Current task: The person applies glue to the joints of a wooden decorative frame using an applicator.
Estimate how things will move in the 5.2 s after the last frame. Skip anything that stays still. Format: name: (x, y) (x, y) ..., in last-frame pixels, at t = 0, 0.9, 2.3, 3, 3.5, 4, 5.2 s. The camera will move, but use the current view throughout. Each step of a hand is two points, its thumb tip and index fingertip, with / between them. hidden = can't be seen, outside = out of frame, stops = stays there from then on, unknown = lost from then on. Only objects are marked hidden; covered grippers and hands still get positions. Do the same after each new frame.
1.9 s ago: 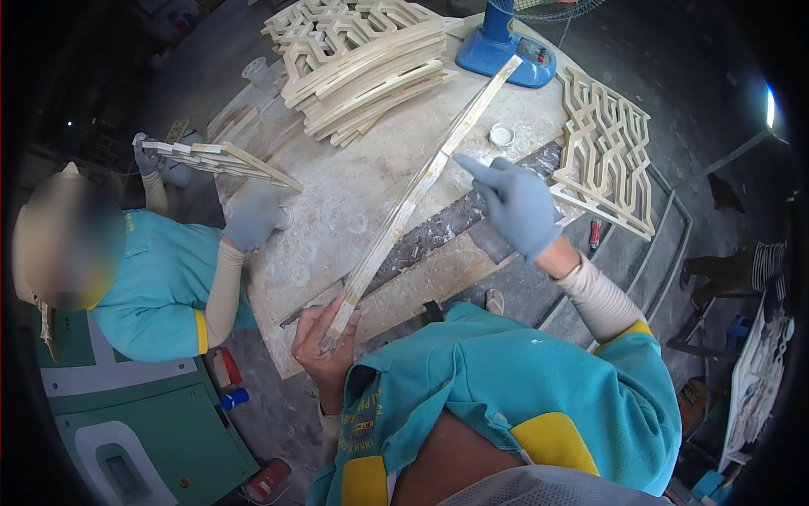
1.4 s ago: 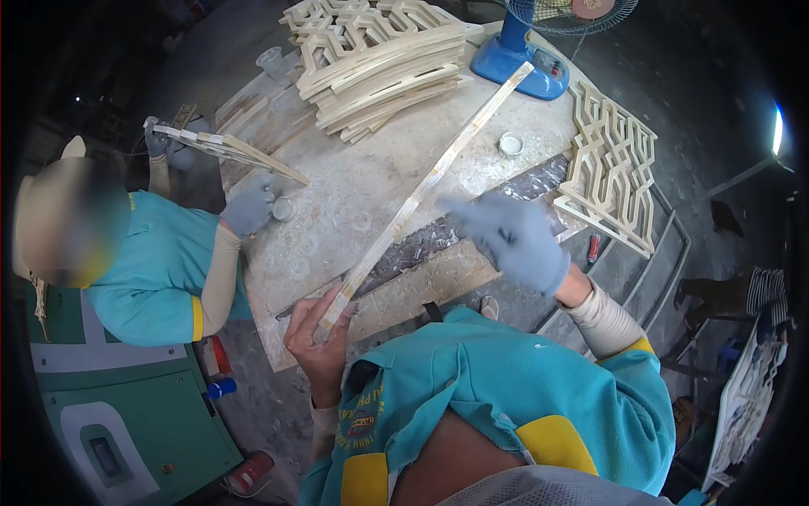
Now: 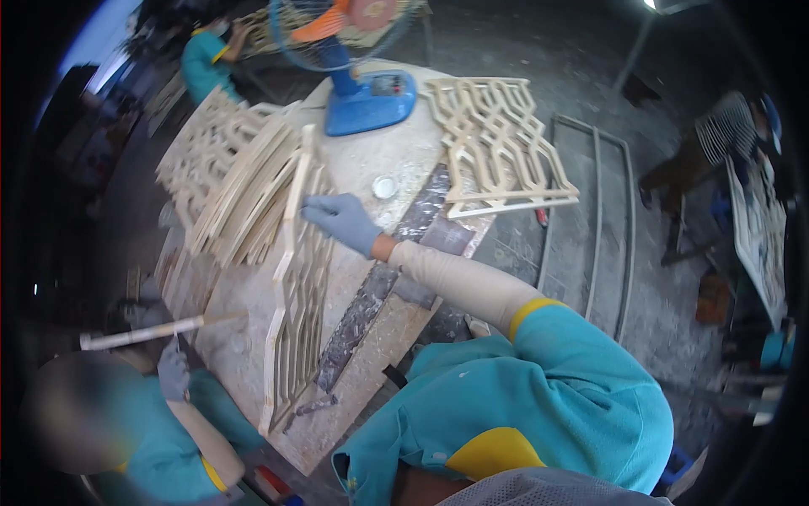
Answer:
wooden lattice panel: (298, 272) (296, 289) (297, 287) (293, 286) (283, 289) hidden (290, 302)
thin metal glue applicator: hidden (317, 191) (317, 196) (312, 193) hidden hidden (429, 268)
left hand: (197, 370)/(200, 355) outside unknown

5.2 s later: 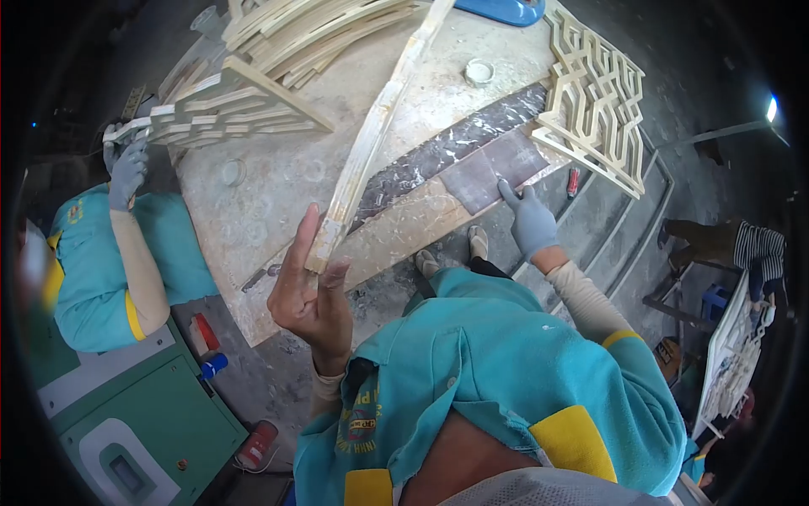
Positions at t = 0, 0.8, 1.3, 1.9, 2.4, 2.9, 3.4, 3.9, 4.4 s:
wooden lattice panel: (377, 126) (414, 110) (415, 113) (419, 95) (412, 92) (417, 92) (418, 94) (418, 85) (432, 69)
thin metal glue applicator: (498, 178) (528, 173) (521, 175) (537, 198) (554, 198) (546, 205) (538, 206) (559, 235) (500, 72)
left hand: (337, 257)/(297, 214) (365, 243)/(323, 211) (361, 242)/(320, 210) (365, 223)/(323, 192) (355, 218)/(320, 189) (367, 223)/(326, 191) (367, 222)/(323, 191) (356, 221)/(319, 192) (380, 220)/(342, 187)
right hand: (523, 213)/(504, 183) (527, 181)/(527, 184) (523, 182)/(525, 196) (539, 205)/(535, 200) (551, 193)/(550, 203) (563, 231)/(550, 200) (552, 226)/(540, 201) (564, 238)/(560, 243) (515, 70)/(515, 71)

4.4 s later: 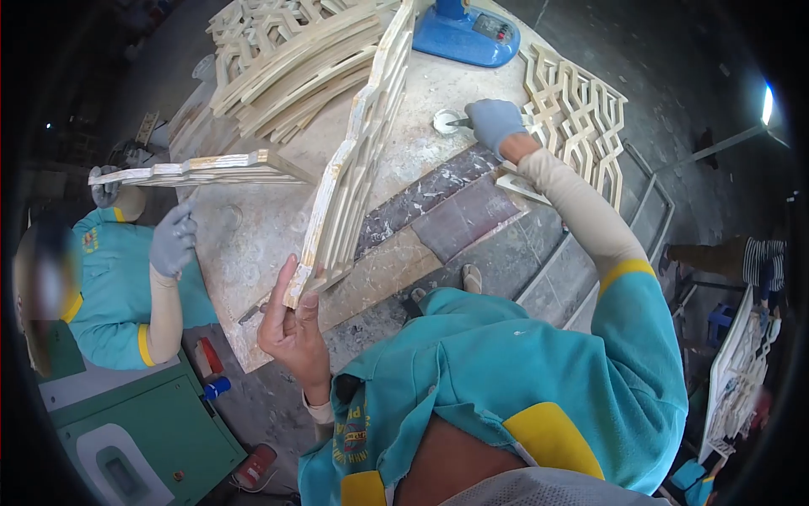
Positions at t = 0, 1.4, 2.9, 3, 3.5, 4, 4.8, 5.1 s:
wooden lattice panel: (356, 152) (348, 174) (310, 203) (303, 205) (275, 220) (272, 223) (307, 193) (304, 188)
thin metal glue applicator: (460, 123) (404, 188) (307, 255) (297, 259) (282, 263) (291, 250) (315, 241) (308, 249)
left hand: (313, 287)/(287, 260) (308, 295)/(283, 278) (266, 310)/(246, 301) (264, 308)/(245, 299) (249, 297)/(231, 286) (256, 301)/(238, 289) (278, 286)/(258, 274) (274, 285)/(253, 272)
right hand: (474, 120)/(476, 120) (456, 188)/(420, 173) (369, 235)/(317, 247) (357, 238)/(303, 253) (340, 248)/(284, 257) (347, 265)/(296, 261) (375, 255)/(326, 240) (365, 267)/(319, 254)

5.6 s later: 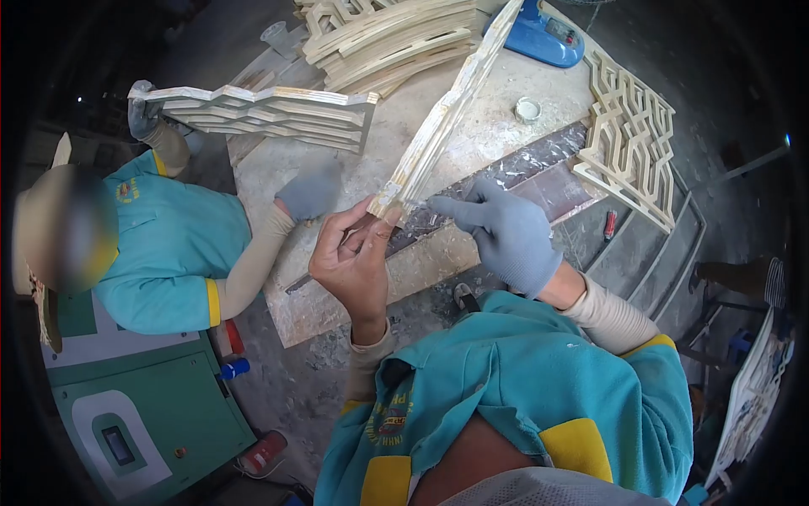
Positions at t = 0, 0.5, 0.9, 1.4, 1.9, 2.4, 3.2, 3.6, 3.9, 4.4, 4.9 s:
wooden lattice panel: (445, 111) (450, 120) (465, 120) (472, 124) (467, 121) (458, 118) (434, 122) (444, 117) (454, 118) (465, 116) (475, 114)
thin metal glue applicator: (425, 202) (442, 179) (468, 165) (471, 161) (456, 159) (426, 189) (420, 207) (420, 214) (475, 138) (473, 126) (474, 116)
left hand: (389, 215)/(367, 198) (396, 219)/(375, 199) (406, 222)/(385, 202) (403, 236)/(386, 218) (397, 231)/(380, 214) (385, 222)/(367, 209) (360, 201)/(339, 193) (387, 200)/(362, 198) (412, 212)/(386, 207) unknown
right hand: (484, 214)/(440, 193) (481, 217)/(453, 188) (502, 202)/(480, 172) (501, 202)/(484, 168) (493, 199)/(463, 166) (478, 213)/(440, 182) (459, 220)/(428, 199) (457, 233)/(439, 202) (532, 172)/(489, 137) (519, 158)/(482, 125) (522, 148)/(483, 117)

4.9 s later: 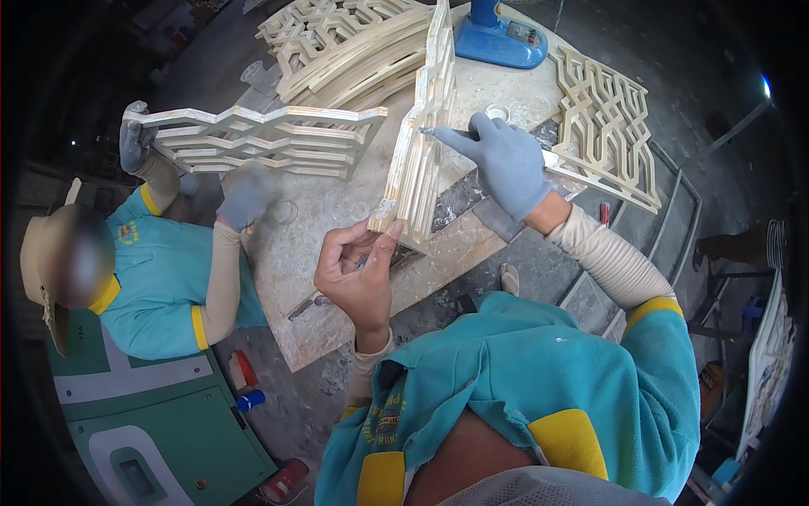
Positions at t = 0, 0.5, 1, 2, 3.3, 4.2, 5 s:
wooden lattice panel: (423, 129) (423, 126) (423, 127) (424, 125) (428, 140) (420, 124) (421, 111)
thin metal glue applicator: (430, 130) (450, 147) (429, 145) (430, 142) (411, 216) (506, 117) (502, 117)
left hand: (391, 227)/(367, 225) (394, 227)/(371, 223) (395, 229)/(371, 225) (395, 227)/(372, 225) (392, 219)/(367, 213) (375, 224)/(349, 218) (366, 225)/(339, 223)
right hand: (481, 153)/(437, 130) (479, 162)/(455, 143) (481, 161)/(433, 136) (479, 160)/(435, 138) (455, 242)/(420, 213) (527, 128)/(510, 116) (512, 114)/(513, 111)

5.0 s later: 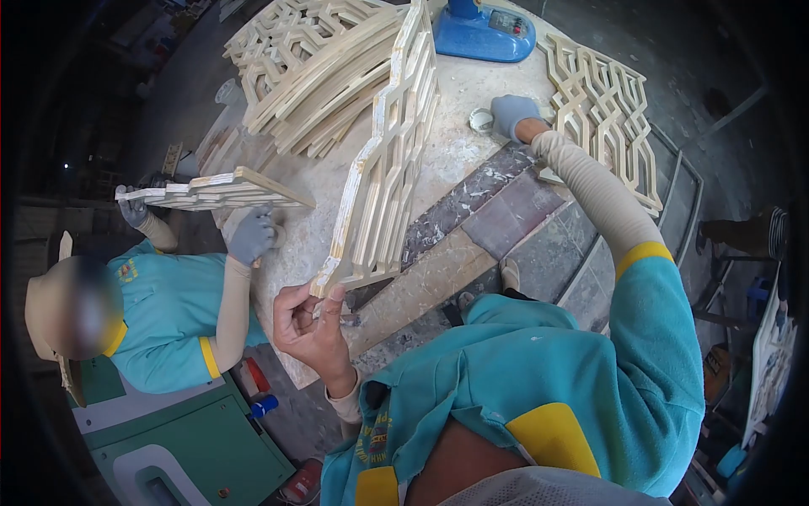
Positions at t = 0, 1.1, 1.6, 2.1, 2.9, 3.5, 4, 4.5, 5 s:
wooden lattice panel: (386, 152) (368, 186) (369, 191) (374, 196) (387, 201) (387, 201) (363, 190) (357, 183) (361, 191)
thin metal glue applicator: (488, 123) (389, 200) (381, 230) (384, 244) (391, 230) (394, 230) (381, 224) (368, 239) (382, 227)
left hand: (338, 286)/(312, 287) (328, 291)/(303, 291) (331, 293)/(306, 297) (335, 297)/(308, 297) (346, 302)/(321, 304) (346, 304)/(319, 302) (290, 280)/(276, 281) (279, 275)/(265, 277) (297, 283)/(280, 284)
right hand: (498, 119)/(499, 115) (442, 177)/(389, 195) (436, 209)/(386, 226) (440, 234)/(384, 240) (440, 234)/(398, 224) (441, 251)/(398, 242) (391, 235)/(390, 230) (380, 255)/(374, 248) (383, 247)/(385, 246)

